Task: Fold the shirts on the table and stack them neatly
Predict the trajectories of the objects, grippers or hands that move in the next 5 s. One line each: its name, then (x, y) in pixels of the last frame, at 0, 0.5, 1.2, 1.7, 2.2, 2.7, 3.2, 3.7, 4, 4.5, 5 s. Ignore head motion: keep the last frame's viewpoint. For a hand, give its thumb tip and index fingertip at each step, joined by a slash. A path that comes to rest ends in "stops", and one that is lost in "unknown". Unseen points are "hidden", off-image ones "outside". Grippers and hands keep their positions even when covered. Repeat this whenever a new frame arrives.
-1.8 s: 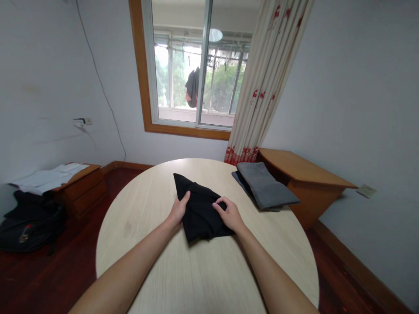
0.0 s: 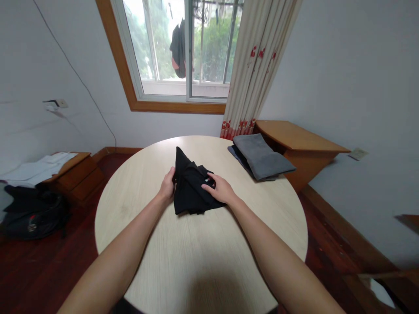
black shirt: (192, 187) (197, 197) (189, 176) (185, 182) (199, 189) (182, 172) (189, 178) (185, 181) (192, 186) (185, 195) (190, 193)
right hand: (202, 185)/(205, 175) (203, 183)/(204, 185) (259, 158)/(256, 161) (227, 178)/(224, 161) (216, 184)/(214, 171) (242, 168)/(239, 161) (221, 175)/(228, 161) (215, 175)/(216, 179) (243, 162)/(241, 163) (218, 179)/(226, 166) (216, 186)/(218, 180)

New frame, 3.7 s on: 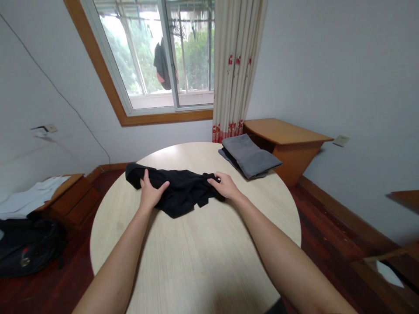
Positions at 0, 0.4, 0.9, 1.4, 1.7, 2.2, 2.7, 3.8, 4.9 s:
black shirt: (179, 189) (187, 193) (180, 203) (185, 201) (190, 202) (123, 182) hidden (126, 169) (134, 179)
left hand: (167, 181)/(145, 169) (165, 185)/(162, 179) (131, 169)/(139, 166) (172, 198)/(165, 183) (174, 190)/(174, 184) (110, 178)/(115, 175) unknown
right hand: (207, 179)/(209, 183) (232, 163)/(231, 164) (211, 183)/(217, 169) (211, 190)/(212, 183) (209, 185)/(211, 185) (207, 178)/(206, 186) (205, 184)/(207, 192) (205, 188)/(204, 191) (205, 189)/(204, 191)

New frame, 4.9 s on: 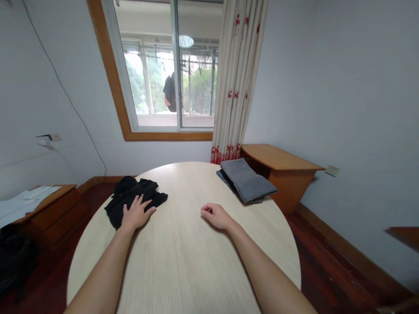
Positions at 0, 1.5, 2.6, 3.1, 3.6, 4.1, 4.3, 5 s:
gray shirt: (247, 181) (234, 174) (188, 217) (188, 217) (189, 219) (187, 219) (188, 219) (185, 212)
left hand: (155, 204)/(153, 199) (167, 198)/(169, 198) (175, 210)/(171, 185) (175, 212)/(180, 190) (177, 212)/(179, 191) (173, 213)/(178, 208) (172, 213)/(176, 210) (161, 204)/(166, 195)
right hand: (202, 210)/(201, 212) (228, 186)/(230, 182) (187, 232)/(187, 196) (188, 231)/(186, 199) (188, 229)/(187, 201) (188, 225)/(186, 207) (188, 225)/(187, 207) (225, 183)/(229, 178)

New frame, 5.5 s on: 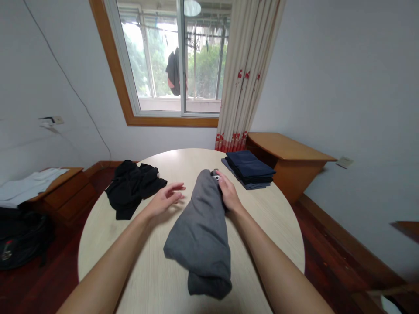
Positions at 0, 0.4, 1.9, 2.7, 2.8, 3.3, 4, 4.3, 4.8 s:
gray shirt: (203, 234) (197, 244) (198, 200) (133, 176) (133, 175) (129, 185) stops
navy blue shirt: (249, 165) (249, 165) (249, 165) (249, 165) (249, 165) (249, 165) (249, 165) (249, 165) (240, 171)
left hand: (181, 195)/(185, 186) (188, 200)/(188, 194) (188, 212)/(192, 191) (136, 190)/(131, 179) (141, 187)/(131, 174) (183, 199)/(184, 196) (186, 209)/(187, 205) (186, 210)/(187, 205) (187, 209)/(188, 202)
right hand: (219, 177)/(214, 171) (199, 191)/(195, 187) (213, 211)/(211, 206) (206, 196)/(203, 191) (208, 194)/(205, 190) (240, 185)/(241, 179) (236, 187)/(242, 177) (237, 182)/(243, 174) (215, 185)/(214, 174)

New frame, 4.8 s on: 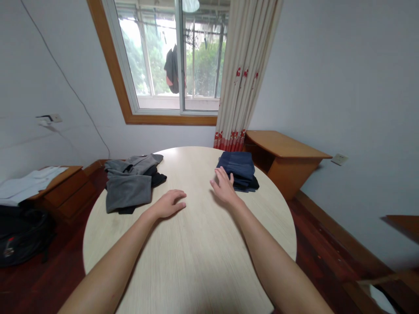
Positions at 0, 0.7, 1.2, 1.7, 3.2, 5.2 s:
navy blue shirt: (237, 167) (214, 177) (212, 176) (212, 175) (179, 183) (194, 189)
left hand: (186, 204)/(187, 197) (186, 202)/(186, 188) (188, 215)/(189, 191) (190, 201)/(191, 186) (171, 177)/(167, 169) (180, 198)/(177, 182)
right hand: (213, 181)/(213, 170) (214, 184)/(217, 175) (205, 197)/(205, 187) (211, 191)/(206, 188) (192, 201)/(187, 198) (213, 188)/(217, 169)

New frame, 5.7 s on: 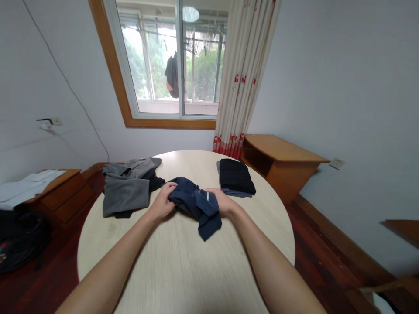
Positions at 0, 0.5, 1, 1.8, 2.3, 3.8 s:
navy blue shirt: (195, 202) (162, 174) (122, 174) (113, 169) (115, 180) (115, 180)
left hand: (179, 201)/(182, 191) (155, 179)/(142, 170) (127, 174)/(106, 163) (108, 182)/(101, 165) (162, 185)/(167, 181) (184, 205)/(185, 192)
right hand: (201, 202)/(199, 196) (213, 179)/(213, 178) (204, 188)/(205, 188) (201, 193)/(202, 192) (203, 197)/(202, 196) (212, 184)/(212, 172)

